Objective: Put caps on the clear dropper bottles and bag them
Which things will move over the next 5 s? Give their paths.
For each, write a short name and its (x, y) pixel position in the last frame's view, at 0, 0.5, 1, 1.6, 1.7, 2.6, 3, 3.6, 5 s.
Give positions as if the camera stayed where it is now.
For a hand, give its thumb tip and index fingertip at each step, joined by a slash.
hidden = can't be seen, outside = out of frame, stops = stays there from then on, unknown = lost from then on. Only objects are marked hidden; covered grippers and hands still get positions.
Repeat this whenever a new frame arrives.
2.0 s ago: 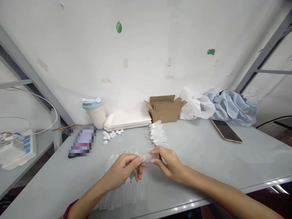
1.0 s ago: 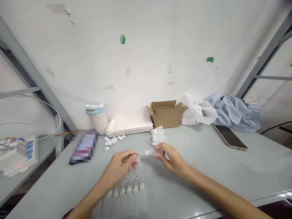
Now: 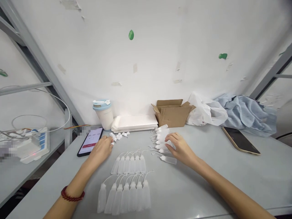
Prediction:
clear dropper bottle: (169, 160) (166, 155) (170, 158) stops
clear dropper bottle: (146, 195) (146, 195) (148, 193) (153, 164) (153, 162) (150, 170) (152, 167) (153, 172) (155, 166)
white nozzle cap: (112, 143) (112, 145) (116, 146) (115, 148) (120, 145) (146, 158) (144, 157) (147, 160) (146, 162)
left hand: (111, 144)/(113, 143) (111, 146)/(113, 147) (117, 146)/(118, 147) (116, 148)/(117, 149) (122, 147)/(120, 147) (147, 158)/(142, 156) (144, 157)/(140, 153) (146, 158)/(145, 158) (149, 159)/(145, 168)
right hand: (167, 143)/(165, 143) (161, 155)/(159, 157) (148, 205)/(147, 201) (155, 176)/(152, 175) (155, 173)/(153, 174) (151, 181)/(153, 179) (156, 169)/(158, 162) (156, 171)/(157, 165) (156, 160)/(159, 161)

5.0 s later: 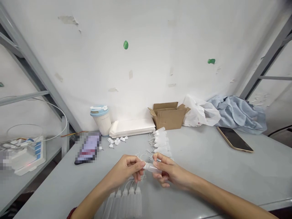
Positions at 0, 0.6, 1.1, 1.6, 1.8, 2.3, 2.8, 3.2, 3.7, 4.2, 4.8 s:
clear dropper bottle: (153, 168) (153, 169) (152, 166) (153, 163) (153, 164) (153, 165) (153, 171) (153, 168) (152, 165) (161, 145) (162, 148)
white nozzle cap: (145, 165) (145, 167) (144, 165) (146, 164) (146, 164) (145, 166) (147, 172) (145, 169) (146, 165) (156, 145) (156, 147)
white nozzle cap: (101, 148) (101, 148) (101, 148) (101, 148) (101, 148) (101, 148) (101, 148) (101, 148) (101, 148) (104, 146) (106, 152)
left hand: (147, 162)/(144, 172) (148, 167)/(147, 172) (146, 161)/(143, 171) (147, 164)/(147, 176) (146, 164)/(144, 178) (148, 169)/(147, 177) (148, 176)/(145, 185) (147, 173)/(146, 175) (145, 168)/(147, 169) (103, 147)/(107, 144) (101, 154)/(107, 151)
right hand: (153, 163)/(157, 164) (153, 163)/(156, 164) (151, 167)/(150, 164) (154, 161)/(150, 165) (152, 166)/(149, 163) (151, 166)/(149, 164) (151, 167)/(157, 176) (150, 172)/(150, 175) (153, 166)/(150, 166) (161, 147)/(159, 144) (151, 185)/(143, 176)

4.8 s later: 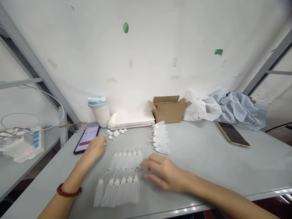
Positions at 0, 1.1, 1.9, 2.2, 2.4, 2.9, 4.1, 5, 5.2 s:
clear dropper bottle: (136, 191) (143, 168) (149, 160) (150, 156) (153, 155) (150, 156) (151, 154) (150, 157) (150, 156)
white nozzle cap: (105, 143) (132, 149) (142, 156) (144, 154) (146, 154) (145, 157) stops
left hand: (100, 145)/(105, 142) (134, 148)/(135, 151) (143, 156)/(144, 157) (144, 156)/(145, 157) (145, 156)/(147, 157) (147, 161)/(147, 162) (146, 155)/(145, 169) (146, 159)/(141, 173) (146, 159)/(142, 170)
right hand: (148, 175)/(141, 166) (147, 182)/(142, 177) (152, 158)/(147, 165) (153, 152)/(149, 154) (151, 155)/(150, 155) (152, 151)/(154, 158) (154, 156)/(151, 154) (153, 151)/(153, 159) (153, 149)/(154, 159)

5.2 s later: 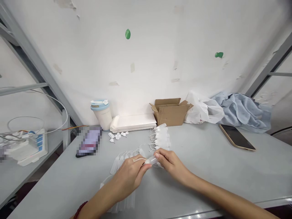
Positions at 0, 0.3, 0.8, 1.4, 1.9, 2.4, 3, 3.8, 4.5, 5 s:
clear dropper bottle: (152, 160) (152, 162) (153, 155) (159, 151) (162, 157) (163, 152) hidden hidden hidden hidden
clear dropper bottle: (142, 153) (142, 153) (142, 153) (142, 153) (142, 153) (142, 153) (142, 153) (145, 153) (145, 152) (148, 156)
white nozzle cap: (147, 162) (146, 164) (148, 157) (154, 148) (157, 156) hidden hidden hidden hidden hidden
white nozzle cap: (112, 141) (112, 141) (112, 141) (112, 141) (109, 144) (109, 145) (126, 143) (132, 148) (139, 149) (143, 155)
left hand: (148, 163)/(144, 174) (149, 163)/(141, 178) (138, 155)/(141, 155) (110, 141)/(115, 140) (107, 144)/(111, 144) (108, 145)/(108, 149) (130, 143)/(127, 145) (137, 149)/(135, 150) (141, 150)/(141, 149) (143, 156)/(143, 158)
right hand: (155, 153)/(156, 163) (154, 155)/(154, 162) (158, 148)/(158, 154) (164, 157)/(165, 156) (168, 161)/(170, 161) (167, 169)/(165, 169) (147, 156)/(147, 154) (146, 156)/(146, 153) (148, 153)/(141, 152) (148, 155)/(143, 155)

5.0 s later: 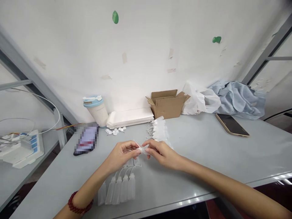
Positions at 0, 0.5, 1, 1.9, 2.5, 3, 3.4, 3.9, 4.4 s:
clear dropper bottle: (146, 150) (146, 149) (146, 150) (149, 156) (146, 152) (147, 150) (145, 151) (145, 149) (147, 151)
left hand: (141, 150)/(142, 151) (141, 149)/(142, 149) (142, 150)/(143, 152) (144, 151)/(141, 162) (143, 153)/(143, 158) (142, 149)/(141, 160) (143, 152)/(144, 155) (141, 146)/(142, 159) (142, 153)/(141, 162)
right hand: (147, 149)/(142, 149) (146, 146)/(143, 145) (146, 146)/(144, 145) (145, 146)/(143, 149) (146, 151)/(145, 152) (146, 150)/(145, 149) (146, 145)/(147, 149) (147, 152)/(145, 148) (147, 144)/(153, 150)

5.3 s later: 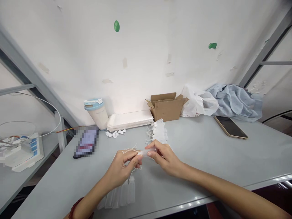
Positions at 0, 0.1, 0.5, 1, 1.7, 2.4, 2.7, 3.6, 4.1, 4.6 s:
clear dropper bottle: (147, 153) (147, 153) (145, 158) (153, 141) (162, 143) (162, 144) (162, 144) hidden hidden hidden
clear dropper bottle: hidden hidden hidden (136, 161) (136, 161) (135, 158) (136, 158) (142, 148) (142, 154) (144, 153)
white nozzle cap: (140, 154) (140, 154) (139, 161) (147, 143) (156, 144) (156, 144) (156, 144) hidden hidden hidden
white nozzle cap: hidden hidden hidden hidden (116, 138) (116, 139) (118, 142) (134, 150) (136, 152) (138, 152)
left hand: (142, 155)/(141, 169) (143, 156)/(142, 170) (140, 151)/(141, 168) (124, 139)/(126, 141) (115, 142)/(121, 140) (117, 142)/(119, 142) (119, 142)/(120, 142) (136, 150)/(138, 149) (138, 150)/(135, 154) (139, 151)/(137, 153)
right hand: (148, 152)/(147, 152) (148, 150)/(147, 152) (148, 150)/(149, 158) (152, 138)/(153, 141) (160, 140)/(162, 141) (139, 175)/(136, 166) (136, 176)/(137, 167) (147, 149)/(148, 151) (144, 156)/(147, 157) (145, 150)/(149, 152)

